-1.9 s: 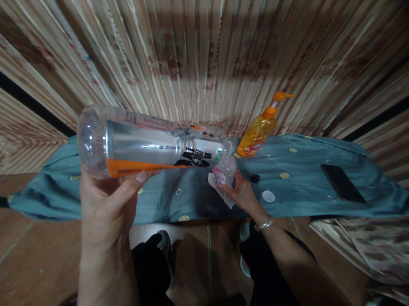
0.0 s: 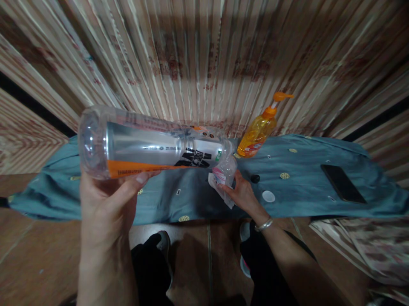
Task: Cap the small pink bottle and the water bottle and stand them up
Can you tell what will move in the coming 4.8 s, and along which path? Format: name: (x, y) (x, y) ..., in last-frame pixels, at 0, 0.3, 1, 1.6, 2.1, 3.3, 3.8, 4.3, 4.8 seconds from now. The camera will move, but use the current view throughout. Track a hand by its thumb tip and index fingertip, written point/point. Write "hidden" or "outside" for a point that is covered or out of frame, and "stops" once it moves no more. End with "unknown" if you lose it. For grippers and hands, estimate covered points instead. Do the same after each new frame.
left hand: (157, 170)/(115, 130) (160, 173)/(127, 139) (161, 174)/(127, 141) (160, 175)/(124, 138) (161, 173)/(120, 135) (160, 174)/(117, 134) (159, 173)/(115, 131) (161, 176)/(123, 141) (161, 176)/(126, 146)

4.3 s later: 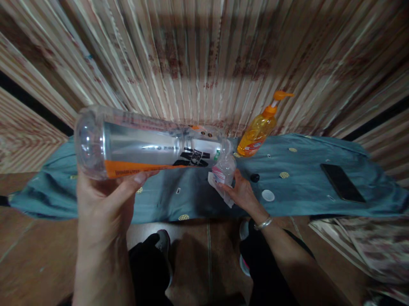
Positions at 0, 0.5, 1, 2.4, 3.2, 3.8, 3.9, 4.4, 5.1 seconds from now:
left hand: (160, 174)/(121, 139) (160, 174)/(124, 145) (159, 175)/(122, 145) (159, 171)/(120, 137) (157, 171)/(118, 134) (159, 171)/(123, 140) (160, 173)/(128, 149) (161, 174)/(130, 158) (161, 173)/(131, 154)

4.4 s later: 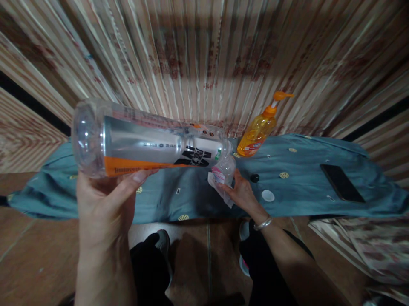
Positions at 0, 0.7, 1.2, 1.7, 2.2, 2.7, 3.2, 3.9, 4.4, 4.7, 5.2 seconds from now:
clear water bottle with silver and orange label: (152, 144) (152, 143) (152, 143) (152, 143) (150, 142) (150, 141) (150, 140) (149, 138) (150, 136) stops
left hand: (161, 174)/(130, 158) (162, 174)/(131, 154) (160, 171)/(121, 139) (158, 170)/(133, 154) (158, 167)/(126, 139) (159, 167)/(126, 135) (158, 168)/(129, 147) (156, 166)/(132, 155) (159, 166)/(126, 140) (159, 165)/(119, 128) (157, 163)/(131, 149)

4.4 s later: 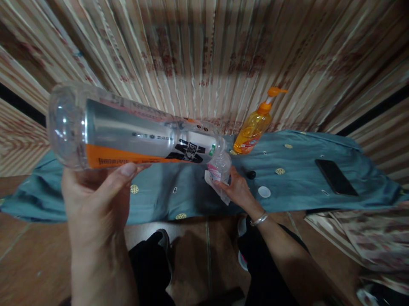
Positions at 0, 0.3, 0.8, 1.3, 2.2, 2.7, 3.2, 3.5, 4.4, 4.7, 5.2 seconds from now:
clear water bottle with silver and orange label: (139, 134) (139, 133) (139, 132) (138, 130) (138, 128) (138, 127) (139, 126) (139, 126) stops
left hand: (149, 165)/(115, 139) (149, 164)/(107, 126) (147, 162)/(120, 148) (145, 161)/(110, 140) (150, 159)/(98, 125) (150, 158)/(93, 115) (149, 158)/(84, 110) (149, 157)/(81, 108) (154, 156)/(95, 112) (155, 157)/(91, 107) (154, 154)/(92, 112)

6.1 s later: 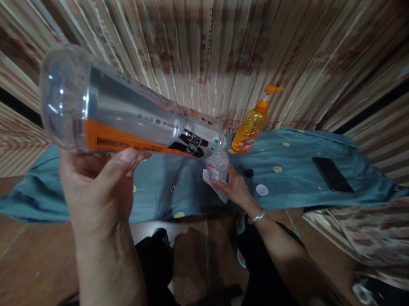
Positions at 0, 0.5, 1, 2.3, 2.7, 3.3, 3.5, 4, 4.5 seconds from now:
left hand: (153, 151)/(97, 117) (153, 148)/(76, 91) (153, 149)/(87, 101) (153, 150)/(100, 112) (154, 149)/(86, 102) (155, 151)/(94, 117) (152, 149)/(107, 136) (154, 148)/(91, 115) (155, 147)/(116, 148)

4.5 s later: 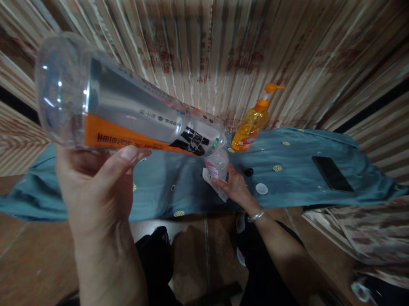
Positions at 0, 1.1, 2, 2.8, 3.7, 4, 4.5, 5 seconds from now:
clear water bottle with silver and orange label: (141, 111) (142, 110) (143, 109) (144, 113) (155, 148) (157, 152) (158, 157) (157, 164)
left hand: (155, 146)/(115, 146) (151, 149)/(102, 123) (153, 161)/(101, 120) (157, 150)/(100, 122) (130, 164)/(112, 145) (126, 166)/(119, 163) (122, 174)/(117, 172) (121, 179)/(125, 177)
right hand: (215, 178)/(221, 165) (215, 179)/(221, 165) (215, 179)/(221, 166) (215, 179)/(221, 165) (216, 178)/(221, 165) (216, 178)/(221, 161) (217, 178)/(227, 158) (216, 178)/(226, 159)

